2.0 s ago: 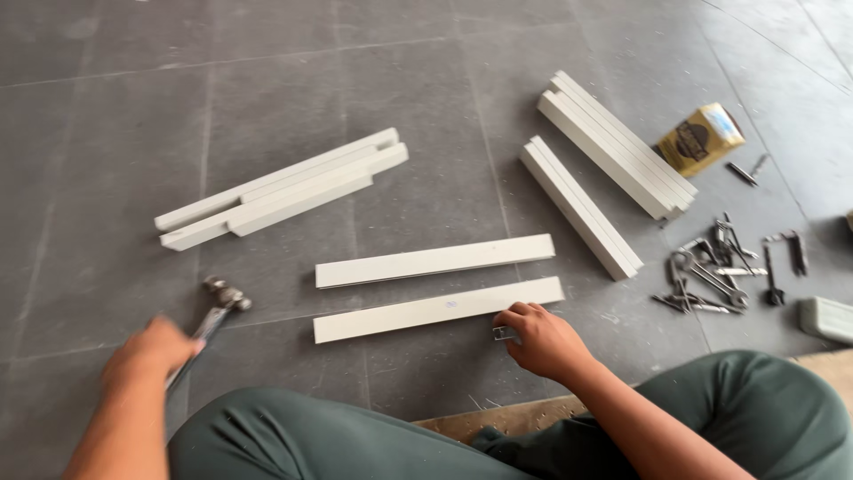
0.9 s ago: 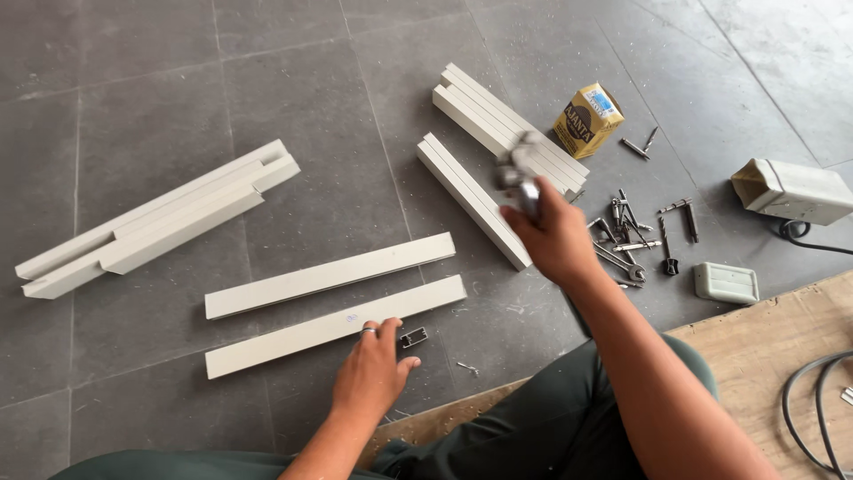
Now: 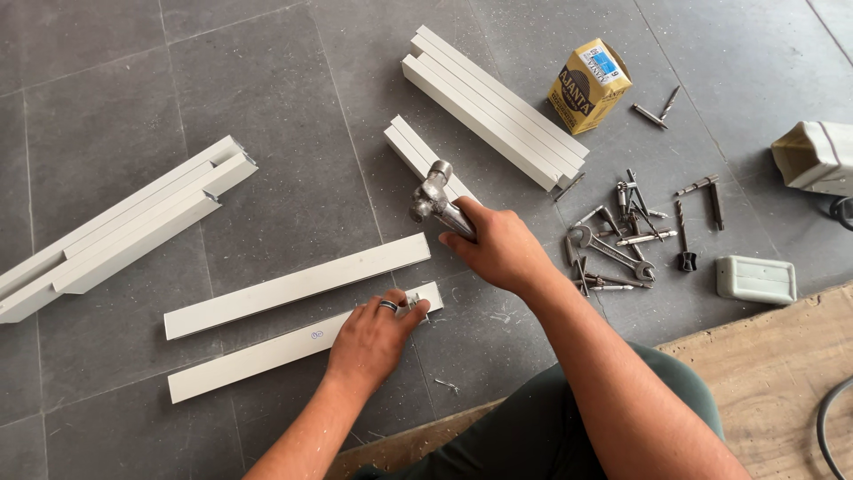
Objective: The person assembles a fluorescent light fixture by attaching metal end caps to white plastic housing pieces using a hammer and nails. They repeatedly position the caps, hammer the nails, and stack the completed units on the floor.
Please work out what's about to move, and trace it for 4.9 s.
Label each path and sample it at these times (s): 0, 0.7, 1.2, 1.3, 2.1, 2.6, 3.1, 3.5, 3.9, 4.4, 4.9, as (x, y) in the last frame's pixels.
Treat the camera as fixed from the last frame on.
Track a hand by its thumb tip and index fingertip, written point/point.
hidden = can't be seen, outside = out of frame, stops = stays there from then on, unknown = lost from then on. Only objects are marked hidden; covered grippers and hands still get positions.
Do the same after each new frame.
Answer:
ball-peen hammer with metal handle: (477, 237) (484, 284) (495, 257) (492, 254) (479, 247) (476, 246) (475, 269) (482, 271) (498, 261) stops
small rectangular metal end cap: (414, 304) (418, 290) (424, 288) (424, 288) (430, 292) (434, 292) (434, 292) (439, 289) (429, 285) stops
short white housing piece: (431, 181) (431, 181) (431, 181) (431, 181) (431, 181) (431, 181) (431, 181) (431, 181) (470, 175) stops
short white housing piece: (446, 172) (446, 172) (446, 172) (446, 172) (446, 172) (446, 172) (446, 172) (446, 172) (482, 160) stops
left hand: (394, 318)/(425, 298) (432, 305)/(405, 273) (440, 304)/(418, 274) (442, 306)/(420, 274) (440, 311)/(425, 277) (443, 312)/(428, 277) (444, 311)/(428, 278) (449, 309)/(433, 276) (438, 302)/(425, 271) stops
right hand: (443, 238)/(460, 225) (441, 301)/(455, 279) (472, 263)/(474, 248) (468, 258)/(469, 245) (456, 253)/(458, 238) (456, 254)/(457, 239) (454, 283)/(457, 265) (459, 287)/(467, 272) (477, 261)/(491, 237) (448, 285)/(450, 277) (448, 281)/(451, 277)

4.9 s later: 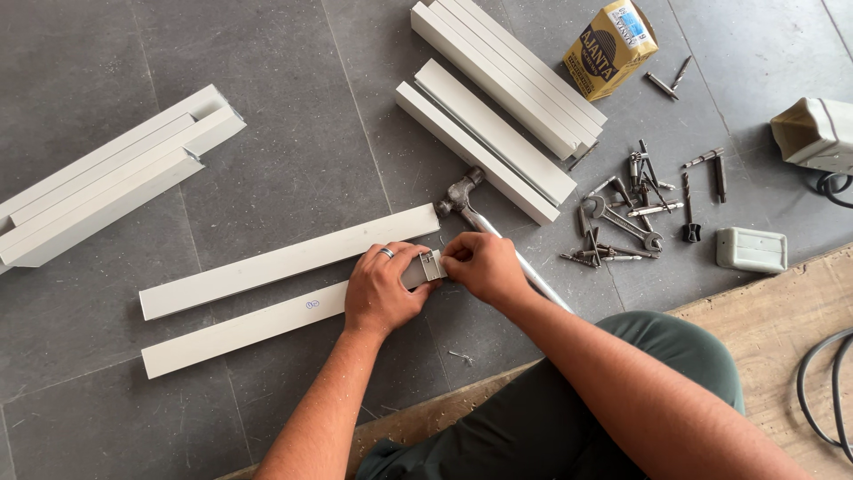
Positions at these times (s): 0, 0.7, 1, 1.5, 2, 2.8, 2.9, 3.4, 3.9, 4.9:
right hand: (445, 260)/(447, 255) (444, 263)/(446, 263) (440, 266)/(444, 260) (447, 267)/(447, 267) (441, 269)/(450, 266) (447, 269)/(449, 270) (449, 270)/(450, 271) (459, 237)/(465, 254) (461, 239)/(461, 222) (442, 265)/(442, 269)

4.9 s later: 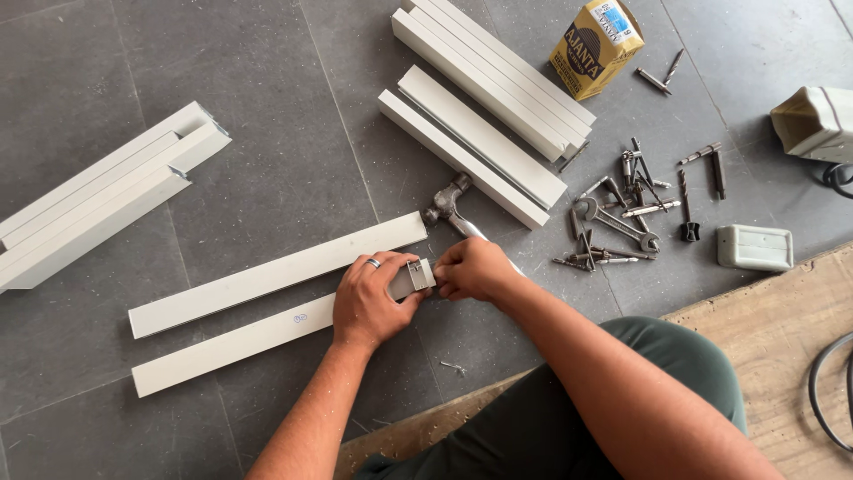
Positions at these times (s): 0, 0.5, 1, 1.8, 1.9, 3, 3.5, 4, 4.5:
right hand: (436, 270)/(437, 274) (438, 273)/(439, 273) (447, 291)/(440, 289) (442, 291)/(447, 287) (448, 283)/(449, 278) (469, 224)/(459, 222) (467, 208)/(454, 206) (467, 211)/(458, 206) (461, 249)/(470, 224)

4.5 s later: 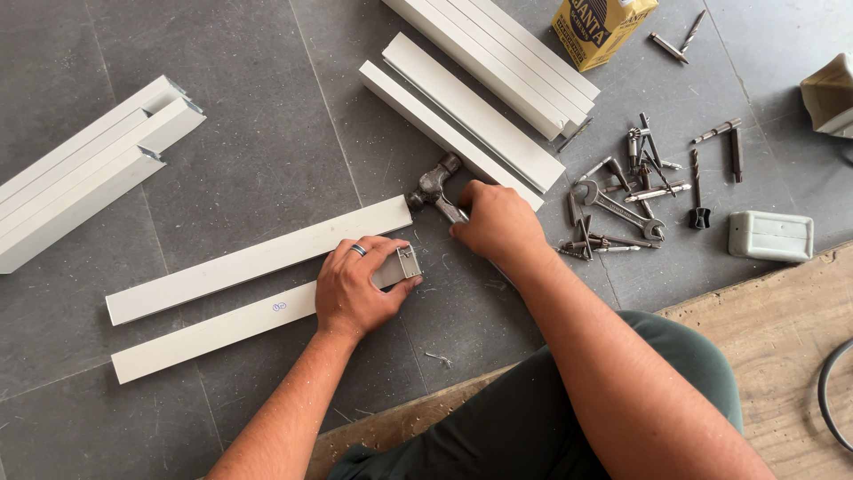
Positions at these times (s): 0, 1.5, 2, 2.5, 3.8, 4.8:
ball-peen hammer with metal handle: (482, 237) (512, 254) (516, 240) stops
small rectangular metal end cap: (408, 261) (419, 259) (393, 240) (386, 231) (398, 213) (401, 215)
left hand: (417, 280)/(402, 245) (428, 275)/(412, 240) (413, 254)/(387, 223) (408, 245)/(380, 215) (407, 230)/(390, 192) (408, 233)/(392, 199)
right hand: (456, 230)/(465, 203) (454, 254)/(463, 218) (465, 225)/(489, 207) (457, 199)/(464, 185) (443, 189)/(430, 159) (428, 195)/(431, 196)

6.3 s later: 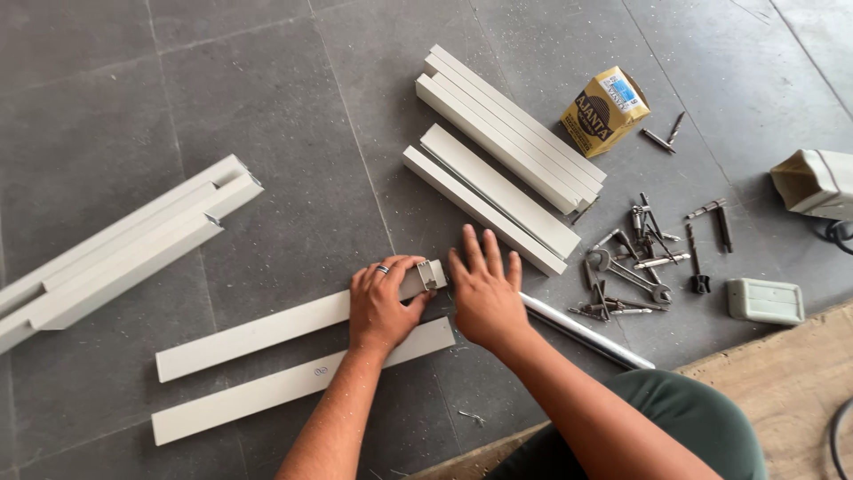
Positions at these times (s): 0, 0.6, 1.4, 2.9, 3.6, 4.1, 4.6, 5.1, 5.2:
right hand: (470, 300)/(449, 251) (464, 302)/(446, 254) (455, 260)/(448, 241) (485, 292)/(459, 285) (445, 280)/(447, 278) (456, 275)/(451, 277) (447, 287)/(451, 280) (453, 281)/(455, 274) (453, 282)/(455, 272)

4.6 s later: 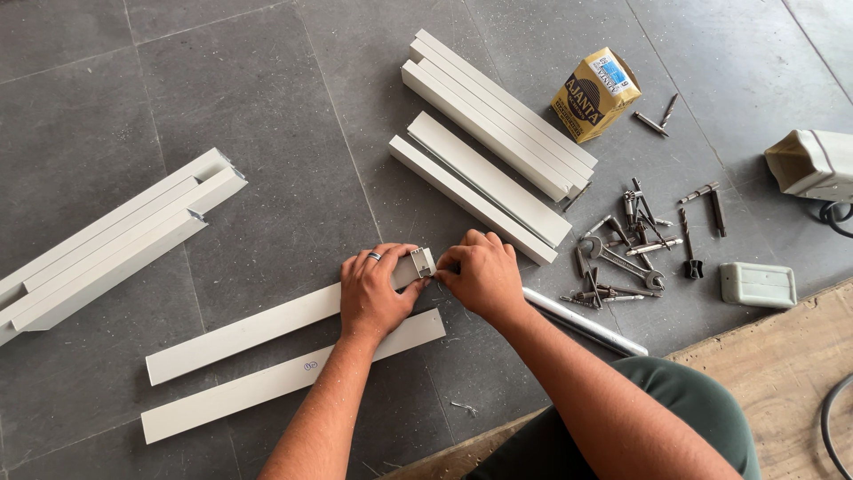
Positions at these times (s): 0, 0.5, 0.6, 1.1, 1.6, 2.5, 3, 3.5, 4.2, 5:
ball-peen hammer with metal handle: (534, 296) (534, 296) (534, 296) (534, 296) (534, 296) (534, 296) (534, 296) (534, 296) (529, 273) (525, 298)
right hand: (439, 278)/(443, 270) (445, 271)/(447, 264) (445, 273)/(447, 262) (442, 278)/(445, 272) (481, 262)/(476, 241) (468, 256)/(468, 246) (466, 257)/(468, 248) (469, 259)/(472, 248) (507, 279)/(498, 256) (468, 296)/(460, 246)

